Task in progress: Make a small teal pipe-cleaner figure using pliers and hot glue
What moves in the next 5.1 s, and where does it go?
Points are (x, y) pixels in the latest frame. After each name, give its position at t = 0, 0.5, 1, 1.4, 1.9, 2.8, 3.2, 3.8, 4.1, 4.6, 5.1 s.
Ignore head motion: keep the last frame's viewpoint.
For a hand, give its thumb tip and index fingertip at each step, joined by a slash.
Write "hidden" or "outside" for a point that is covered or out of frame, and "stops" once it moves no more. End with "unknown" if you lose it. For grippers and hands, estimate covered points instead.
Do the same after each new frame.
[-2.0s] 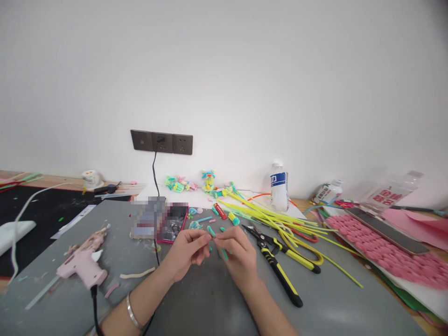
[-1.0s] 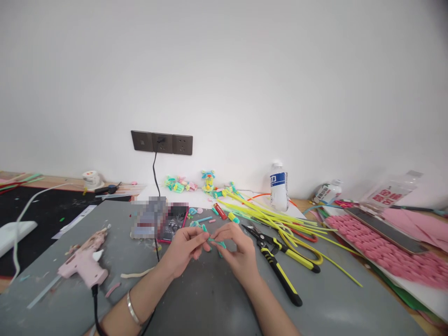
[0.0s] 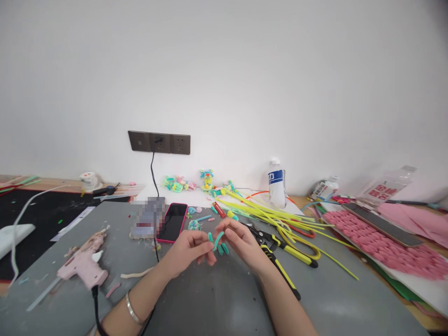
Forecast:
teal pipe-cleaner strip: (216, 242) (215, 256) (214, 242) (212, 240) (217, 248) (210, 236) (211, 238) (212, 239) (213, 230) (219, 232) (220, 232)
teal and blue pipe-cleaner figure: (194, 225) (194, 225) (194, 225) (194, 225) (194, 225) (194, 225) (194, 225) (194, 225) (194, 225) (194, 227) (203, 223)
left hand: (218, 244)/(210, 257) (219, 259)/(212, 269) (217, 244)/(210, 255) (212, 243)/(202, 257) (215, 252)/(202, 265) (210, 237)/(202, 250) (211, 240)/(204, 254) (212, 241)/(207, 257) (207, 232)/(205, 239) (198, 233)/(196, 213) (201, 222)/(201, 214)
right hand: (225, 233)/(217, 234) (218, 258)/(223, 253) (216, 239)/(222, 240) (214, 237)/(217, 238) (217, 241)/(219, 241) (212, 235)/(211, 236) (213, 236)/(212, 238) (215, 236)/(213, 243) (219, 226)/(218, 229) (221, 228)/(222, 230) (225, 219)/(220, 213)

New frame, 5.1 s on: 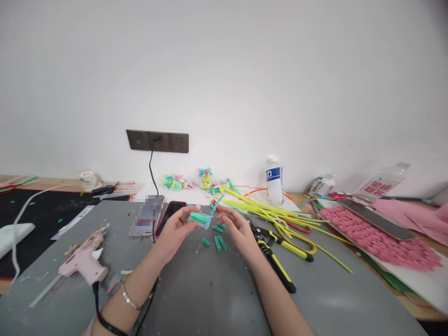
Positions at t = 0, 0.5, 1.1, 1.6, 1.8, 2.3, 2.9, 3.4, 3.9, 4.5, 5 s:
teal and blue pipe-cleaner figure: (201, 219) (212, 236) (213, 237) (214, 250) (212, 245) (198, 224) (199, 223) (210, 231) (212, 232) (212, 243) (215, 232)
left hand: (199, 219)/(199, 211) (206, 232)/(206, 228) (208, 236)/(218, 233) (214, 249)/(213, 254) (215, 247)/(208, 246) (204, 226)/(204, 215) (201, 227)/(200, 218) (208, 228)/(214, 229) (209, 229)/(217, 229) (211, 234)/(218, 248) (215, 241)/(213, 221)
right hand: (223, 215)/(218, 210) (224, 217)/(222, 222) (224, 217)/(226, 226) (212, 230)/(219, 235) (213, 227)/(218, 234) (217, 226)/(218, 230) (212, 226)/(214, 231) (216, 228)/(219, 233) (218, 224)/(222, 231) (220, 247)/(212, 236) (214, 229)/(222, 232)

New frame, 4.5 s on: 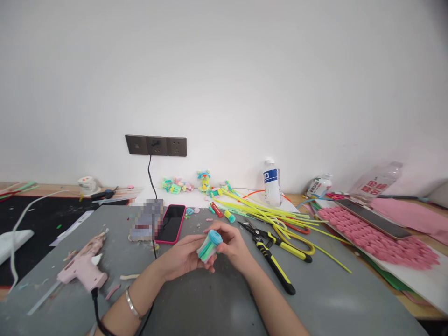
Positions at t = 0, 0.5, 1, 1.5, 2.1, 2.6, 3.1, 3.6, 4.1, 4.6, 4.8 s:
teal and blue pipe-cleaner figure: (209, 245) (213, 234) (205, 233) (202, 233) (200, 233) (200, 230) (202, 236) (202, 233) (199, 229) stops
pink hot glue gun: (82, 265) (82, 265) (82, 265) (82, 265) (82, 265) (82, 265) (82, 265) (82, 265) (81, 257) (214, 213) (247, 228)
left hand: (209, 237)/(216, 251) (214, 244)/(212, 224) (205, 237)/(211, 219) (207, 240)/(211, 221) (204, 236)/(208, 224) (207, 234)/(208, 225) (209, 242)/(212, 227) (208, 238)/(208, 226) (205, 235)/(206, 224) unknown
right hand: (218, 250)/(210, 238) (212, 232)/(221, 234) (207, 229)/(210, 238) (207, 228)/(209, 243) (214, 220)/(211, 236) (231, 214)/(227, 221) (204, 225)/(207, 230) (132, 253)/(130, 250) (85, 276)/(98, 251) (213, 221)/(200, 224) (249, 238)/(233, 239)

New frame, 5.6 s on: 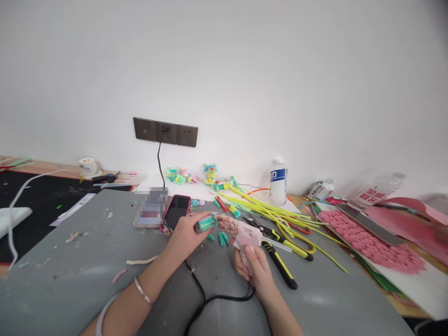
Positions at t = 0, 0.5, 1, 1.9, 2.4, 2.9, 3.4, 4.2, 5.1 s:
pink hot glue gun: (243, 233) (243, 234) (243, 234) (248, 233) (247, 234) (246, 234) (243, 237) hidden (252, 225)
right hand: (245, 245)/(233, 256) (244, 244)/(233, 254) (244, 245)/(232, 253) (250, 244)/(241, 257) (248, 244)/(237, 257) (248, 244)/(237, 256) (242, 250)/(243, 266) unknown

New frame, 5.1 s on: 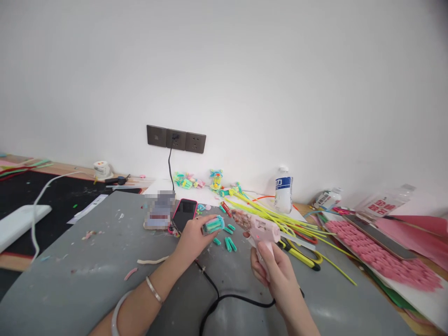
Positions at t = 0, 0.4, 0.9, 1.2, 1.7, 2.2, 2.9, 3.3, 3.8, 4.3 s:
teal and blue pipe-cleaner figure: (214, 225) (218, 226) (217, 229) (218, 232) (224, 243) (225, 244) stops
pink hot glue gun: (260, 230) (183, 202) (102, 246) (108, 250) stops
black and yellow pliers: (279, 243) (279, 243) (279, 243) (279, 243) (274, 242) (285, 250) (261, 255) stops
left hand: (218, 230)/(219, 217) (221, 232)/(220, 221) (221, 235)/(223, 223) (223, 238)/(224, 226) (229, 249)/(231, 237) (230, 252)/(232, 240) (231, 255)/(231, 242) stops
right hand: (258, 240)/(258, 261) (182, 226)/(197, 198) (109, 262)/(123, 227) (117, 278)/(130, 243) (276, 258)/(279, 257) (288, 271)/(286, 270) (274, 284)/(270, 286) (275, 285)/(270, 283) (276, 286)/(271, 288) (273, 289)/(272, 291)

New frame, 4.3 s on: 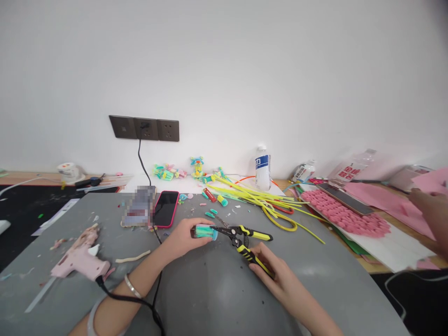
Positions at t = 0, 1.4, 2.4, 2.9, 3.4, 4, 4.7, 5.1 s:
teal and blue pipe-cleaner figure: (206, 232) (206, 241) (206, 240) (205, 241) (201, 241) stops
black and yellow pliers: (239, 236) (239, 241) (240, 242) (240, 242) (240, 242) (239, 242) (233, 244) (233, 244)
small folded teal pipe-cleaner piece: hidden hidden hidden hidden hidden (199, 228) (197, 216) (198, 214)
left hand: (212, 239)/(214, 227) (210, 248)/(214, 235) (209, 248)/(214, 233) (210, 241)/(211, 232) (201, 217)/(200, 226) (197, 228)/(203, 227) (196, 218)/(197, 213) (199, 215)/(194, 208)
right hand: (250, 263)/(250, 264) (253, 265)/(247, 261) (254, 264)/(249, 262) (254, 265)/(249, 261) (255, 264)/(251, 253) (256, 253)/(254, 251) (204, 255)/(195, 258) (204, 248)/(195, 251)

